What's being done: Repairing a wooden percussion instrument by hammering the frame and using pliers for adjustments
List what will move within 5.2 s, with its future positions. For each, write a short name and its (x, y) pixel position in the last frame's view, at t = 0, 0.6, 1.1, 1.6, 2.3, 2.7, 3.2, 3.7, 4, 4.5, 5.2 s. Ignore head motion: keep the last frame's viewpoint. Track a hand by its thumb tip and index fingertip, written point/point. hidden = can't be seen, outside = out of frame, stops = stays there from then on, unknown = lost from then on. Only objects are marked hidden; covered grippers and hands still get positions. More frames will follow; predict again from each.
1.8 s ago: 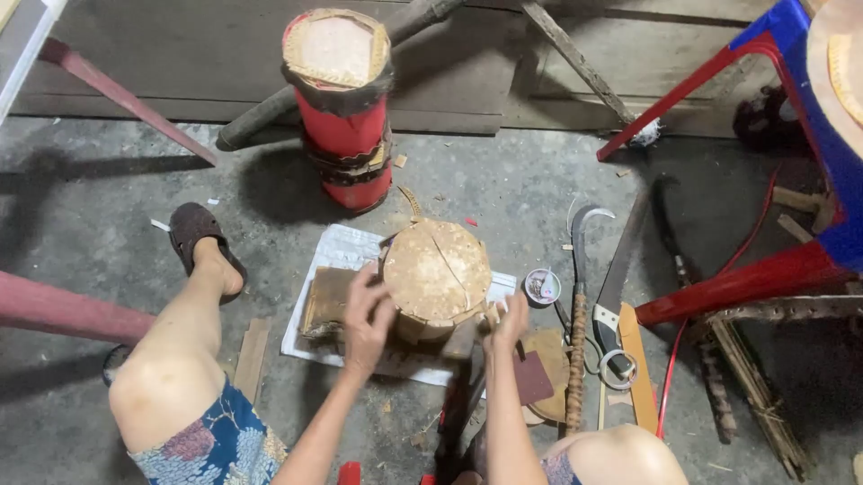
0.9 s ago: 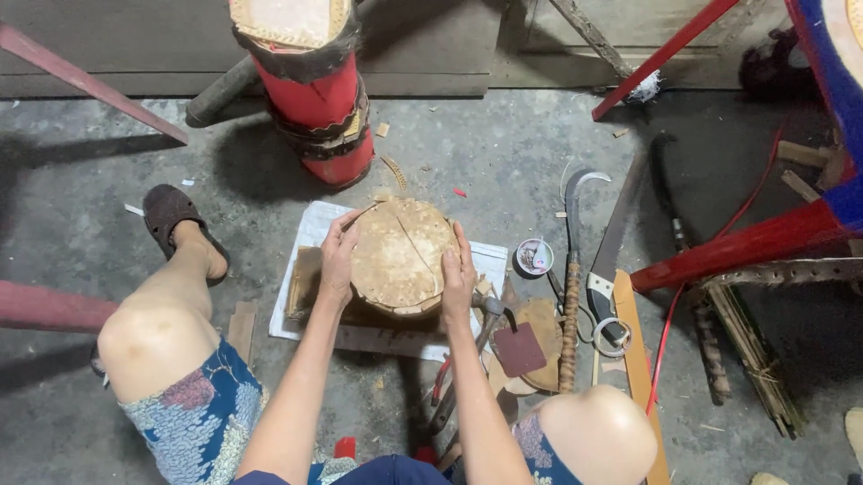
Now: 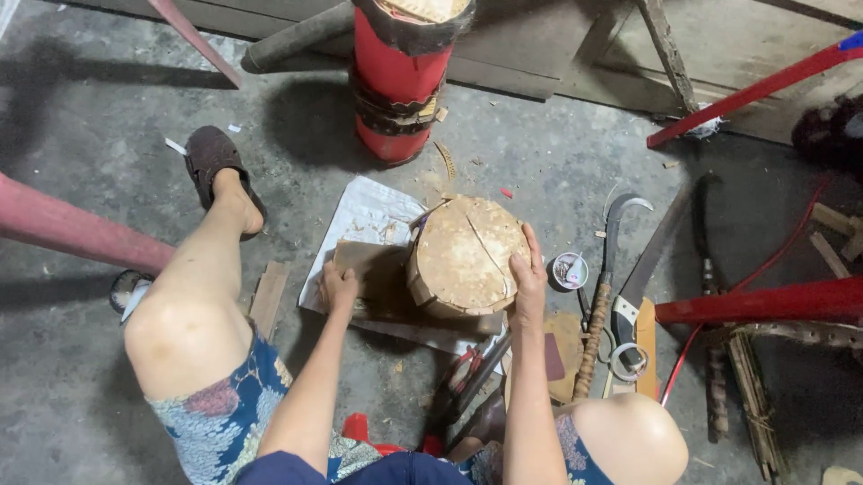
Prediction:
round wooden drum with tan top: (468, 255) (469, 259) (470, 260) (482, 258) (467, 261) (452, 272) (449, 277) (450, 276) (452, 276) (450, 274) (442, 270)
brown rectangular wooden block: (380, 282) (362, 280) stops
left hand: (347, 270)/(333, 264) (428, 224)/(431, 205) (424, 222)/(427, 209) (440, 218)/(443, 205) (420, 223)/(413, 207) (407, 245)/(399, 221) (390, 245)/(393, 217) (413, 258)/(393, 218) (450, 334)/(451, 298) (441, 332)/(446, 324) (435, 329)/(440, 322)
right hand: (516, 254)/(530, 225) (518, 257)/(533, 229) (511, 259)/(525, 227) (527, 265)/(539, 236) (508, 260)/(523, 226) (498, 267)/(505, 237) (493, 271)/(504, 240) (495, 267)/(507, 235) (493, 264)/(504, 233) (492, 262)/(503, 230) (493, 269)/(501, 240)

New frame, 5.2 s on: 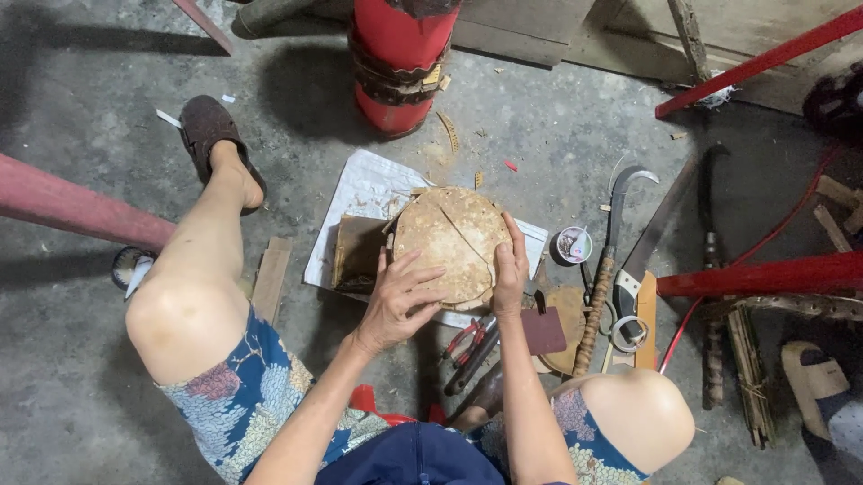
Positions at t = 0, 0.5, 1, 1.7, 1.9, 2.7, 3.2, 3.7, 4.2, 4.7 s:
left hand: (443, 306)/(448, 298) (444, 307)/(453, 293) (443, 301)/(454, 291) (440, 300)/(451, 282) (443, 303)/(449, 284) (400, 253)/(404, 243) (410, 253)/(402, 245) (413, 255)/(397, 235) (406, 261)/(401, 246) (413, 276)/(410, 253)
right hand: (501, 246)/(510, 217) (514, 241)/(522, 211) (548, 261)/(556, 245) (444, 293)/(448, 294) (520, 273)/(515, 279) (520, 259)/(518, 266) (518, 259)/(517, 268) (518, 259)/(516, 267) (579, 261)/(579, 264) (570, 260)/(570, 259)

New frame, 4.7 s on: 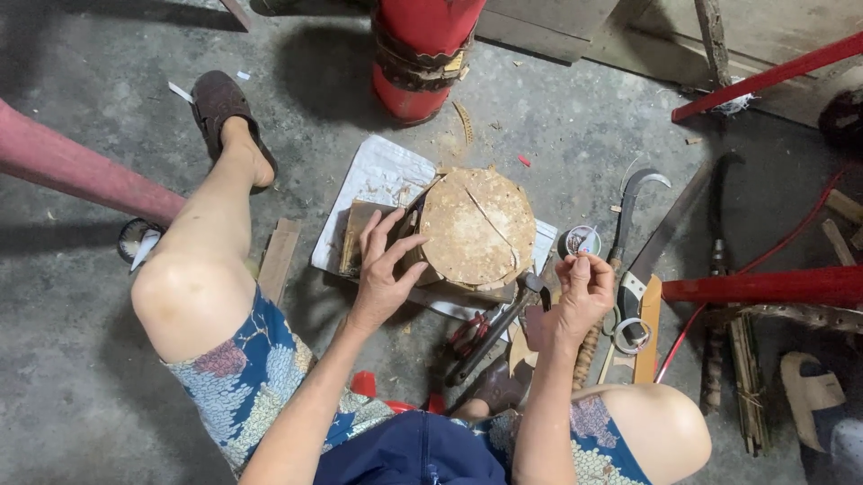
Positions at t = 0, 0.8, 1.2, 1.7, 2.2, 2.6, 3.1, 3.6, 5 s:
left hand: (428, 263)/(427, 240) (417, 250)/(431, 216) (413, 254)/(424, 218) (431, 227)/(417, 189) (417, 236)/(418, 200) (417, 232)/(415, 196) (402, 216)/(394, 187) (357, 212)/(352, 191) (415, 225)/(426, 224)
right hand: (586, 256)/(586, 256) (549, 252)/(547, 252) (550, 254)/(547, 253) (536, 254)/(535, 255) (525, 261)/(523, 263) (533, 258)/(531, 261) (527, 281)/(529, 277) (511, 276)/(512, 275) (549, 251)/(553, 245)

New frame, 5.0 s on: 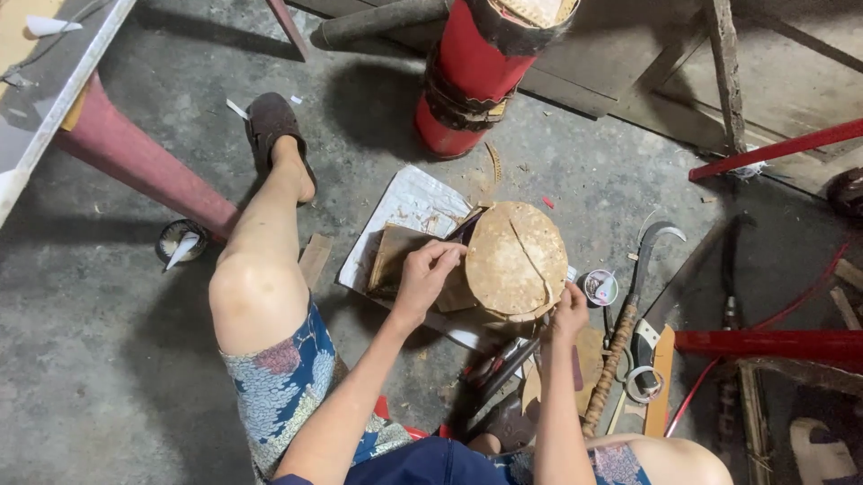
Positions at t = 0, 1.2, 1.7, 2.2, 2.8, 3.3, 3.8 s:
left hand: (461, 249)/(471, 250) (445, 253)/(465, 239) (470, 265)/(450, 226) (465, 266)/(451, 227) (463, 262)/(450, 225) (474, 290)/(477, 289) (470, 302)/(471, 296)
right hand: (571, 289)/(575, 285) (592, 287)/(591, 284) (581, 278)/(577, 280) stops

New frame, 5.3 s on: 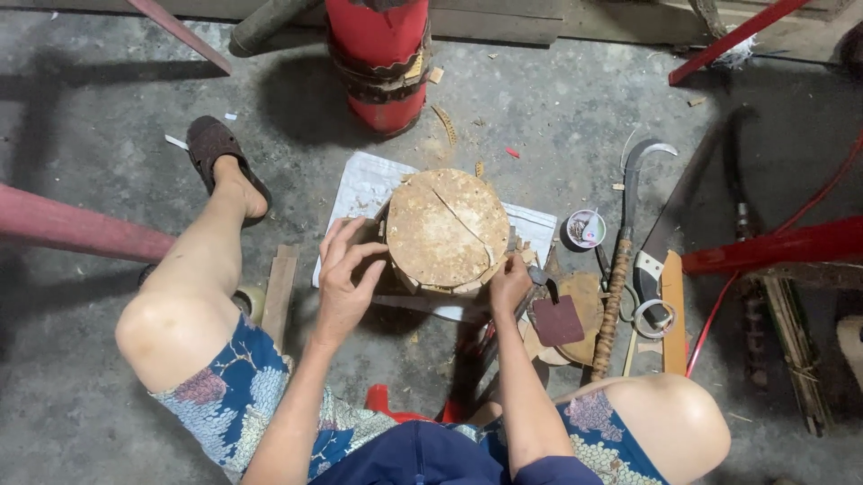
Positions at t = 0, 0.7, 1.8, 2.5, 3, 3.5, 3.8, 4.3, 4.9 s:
left hand: (383, 261)/(385, 248) (399, 246)/(395, 257) (401, 235)/(400, 250) (400, 242)/(399, 241) (411, 266)/(401, 241) (410, 267)/(400, 243) (411, 272)/(400, 245) (410, 263)/(397, 239) (407, 255)/(398, 233)
right hand: (502, 261)/(501, 261) (493, 230)/(509, 203) (493, 229)/(513, 199) (493, 233)/(513, 203) (493, 232)/(513, 202) (491, 233)/(512, 203) (488, 236)/(509, 206) (513, 229)/(530, 205) (497, 231)/(516, 202)

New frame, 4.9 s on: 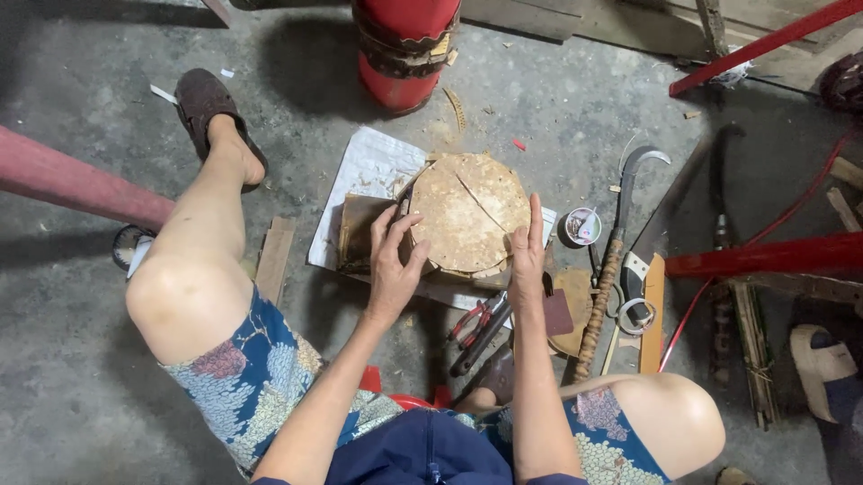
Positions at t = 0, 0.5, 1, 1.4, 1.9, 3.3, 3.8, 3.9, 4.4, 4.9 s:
round wooden drum with tan top: (468, 216) (465, 218) (465, 223) (471, 222) (478, 223) (481, 216) (486, 214) stops
left hand: (428, 241)/(421, 218) (420, 247)/(417, 225) (424, 238)/(373, 207) (429, 241)/(397, 206) (438, 244)/(406, 209) (444, 201)/(438, 166) (449, 201)/(443, 165) (449, 202)/(442, 167) (442, 199)/(434, 169) (442, 200)/(433, 171)
right hand: (520, 224)/(538, 197) (511, 223)/(532, 194) (521, 220)/(532, 193) (530, 220)/(533, 196) (532, 225)/(537, 201) (530, 216)/(536, 195) (535, 218)/(544, 195) (531, 217)/(539, 196) (540, 210)/(547, 188) (550, 213)/(546, 191)

